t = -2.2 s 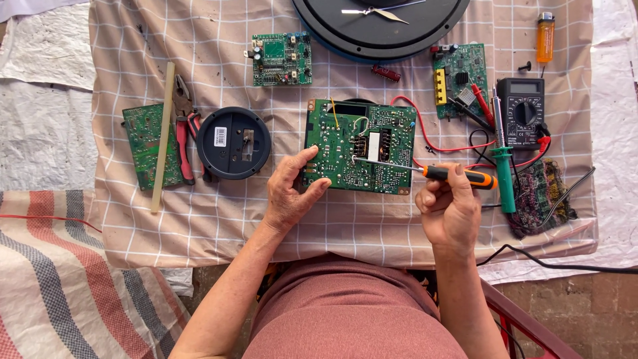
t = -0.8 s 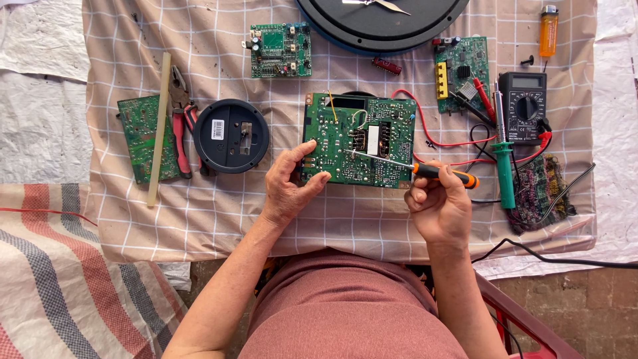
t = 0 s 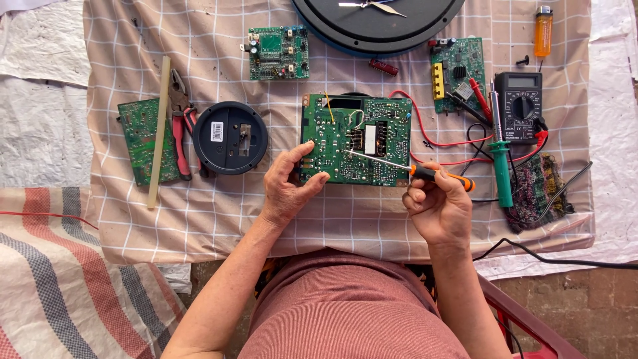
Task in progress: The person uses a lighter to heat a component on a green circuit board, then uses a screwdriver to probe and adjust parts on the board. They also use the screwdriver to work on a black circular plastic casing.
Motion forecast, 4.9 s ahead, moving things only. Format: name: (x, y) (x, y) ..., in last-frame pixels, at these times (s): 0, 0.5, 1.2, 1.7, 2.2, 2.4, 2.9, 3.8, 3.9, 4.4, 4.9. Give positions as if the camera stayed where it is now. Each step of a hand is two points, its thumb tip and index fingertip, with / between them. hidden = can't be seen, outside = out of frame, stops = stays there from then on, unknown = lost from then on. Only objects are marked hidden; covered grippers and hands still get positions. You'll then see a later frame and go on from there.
orange and black screwdriver: (416, 171) (422, 171) (419, 173) (416, 173) (441, 178) (435, 176) (425, 173) (426, 157) (428, 157) (441, 172) (426, 170)
right hand: (441, 173)/(430, 164) (446, 176)/(439, 165) (442, 180)/(435, 166) (440, 181)/(431, 168) (467, 186)/(462, 170) (459, 184)/(455, 170) (448, 178)/(444, 167) (450, 163)/(441, 155) (451, 163)/(442, 154) (470, 171)/(459, 166) (451, 169)/(441, 164)

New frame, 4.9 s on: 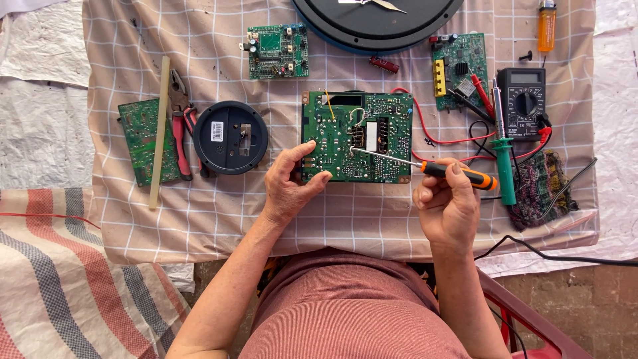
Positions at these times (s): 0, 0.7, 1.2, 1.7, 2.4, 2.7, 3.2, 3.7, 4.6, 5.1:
orange and black screwdriver: (428, 168) (422, 167) (420, 172) (427, 174) (426, 172) (411, 166) (376, 168) (411, 155) (396, 153) (413, 170)
right hand: (453, 166)/(443, 161) (447, 167)/(434, 161) (446, 177)/(436, 166) (453, 178)/(446, 168) (436, 173)/(439, 164) (413, 167)/(421, 156) (362, 165)/(369, 158) (414, 152)/(420, 146) (399, 155)/(403, 146) (418, 169)/(426, 161)

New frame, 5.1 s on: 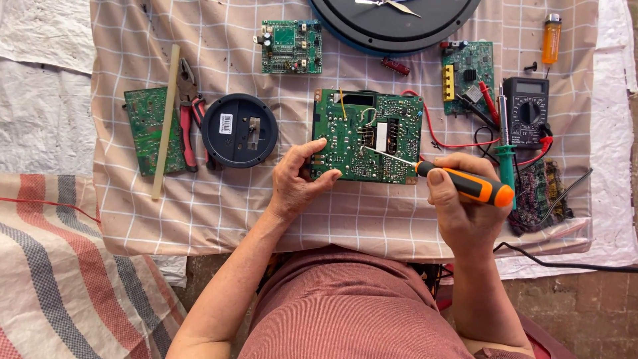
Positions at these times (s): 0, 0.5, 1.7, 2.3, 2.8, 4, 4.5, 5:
orange and black screwdriver: (430, 170) (437, 169) (465, 131) (468, 97) (471, 99) (440, 96) (441, 96) (451, 97)
left hand: (337, 173)/(322, 144) (338, 173)/(323, 144) (339, 173)/(323, 142) (325, 139)/(298, 107) (323, 105)/(318, 86) (331, 118)/(325, 98) stops
right hand: (435, 168)/(442, 161) (443, 166)/(446, 159) (483, 133)/(482, 122) (507, 83)/(478, 93) (504, 84)/(481, 96) (467, 80)/(445, 91) (468, 81)/(444, 92) (481, 83)/(459, 93)

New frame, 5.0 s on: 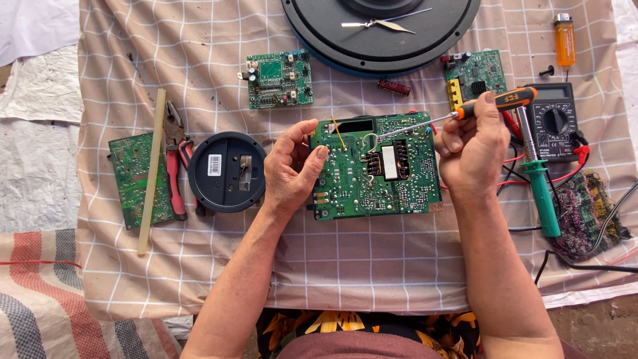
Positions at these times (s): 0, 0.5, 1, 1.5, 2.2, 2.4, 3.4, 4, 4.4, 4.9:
orange and black screwdriver: (459, 113) (456, 116) (453, 116) (441, 117) (446, 116) (481, 117) (470, 125) (477, 130) (482, 141) (464, 127)
right hand: (492, 93)/(467, 107) (484, 94)/(462, 108) (480, 95)/(456, 111) (465, 97)/(445, 112) (477, 94)/(450, 114) (512, 97)/(489, 113) (498, 103)/(479, 120) (508, 111)/(490, 125) (505, 127)/(494, 135) (486, 106)/(475, 124)

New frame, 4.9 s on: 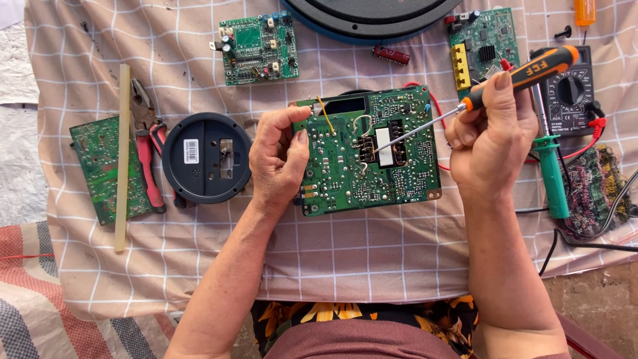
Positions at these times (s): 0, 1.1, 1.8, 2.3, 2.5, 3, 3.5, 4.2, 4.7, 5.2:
orange and black screwdriver: (474, 101) (462, 98) (480, 101) (485, 108) (470, 101) (462, 100) (457, 99) (454, 100) (470, 100) (453, 102)
right hand: (501, 75)/(486, 97) (488, 71)/(472, 97) (510, 74)/(490, 97) (513, 90)/(495, 104) (496, 76)/(478, 100) (490, 73)/(471, 101) (481, 74)/(461, 99) (480, 73)/(458, 97) (496, 80)/(475, 94) (474, 74)/(457, 101)

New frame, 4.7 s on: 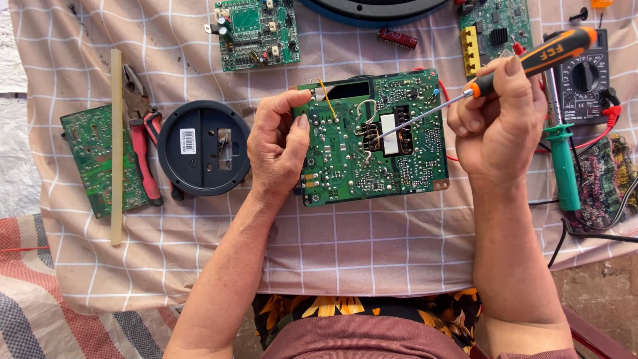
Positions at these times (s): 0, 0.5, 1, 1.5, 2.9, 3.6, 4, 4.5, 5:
orange and black screwdriver: (480, 86) (462, 88) (457, 88) (458, 87) (457, 88) (472, 85) (473, 87) (485, 100) (489, 115)
large green circuit board with transformer and yellow wire: (371, 137) (372, 137) (372, 137) (371, 136) (370, 133) (371, 125) stops
left hand: (302, 119)/(304, 97) (301, 118)/(304, 97) (301, 117)/(305, 96) (302, 117)/(304, 97) (297, 114)/(303, 95) (296, 114)/(299, 92) (319, 120)/(313, 99) (315, 117)/(311, 103) (316, 118)/(313, 108)
right hand: (510, 63)/(486, 79) (485, 57)/(467, 86) (479, 59)/(463, 85) (479, 60)/(463, 83) (483, 62)/(463, 82) (489, 63)/(467, 78) (488, 65)/(469, 81) (492, 84)/(484, 95) (494, 103)/(489, 105)

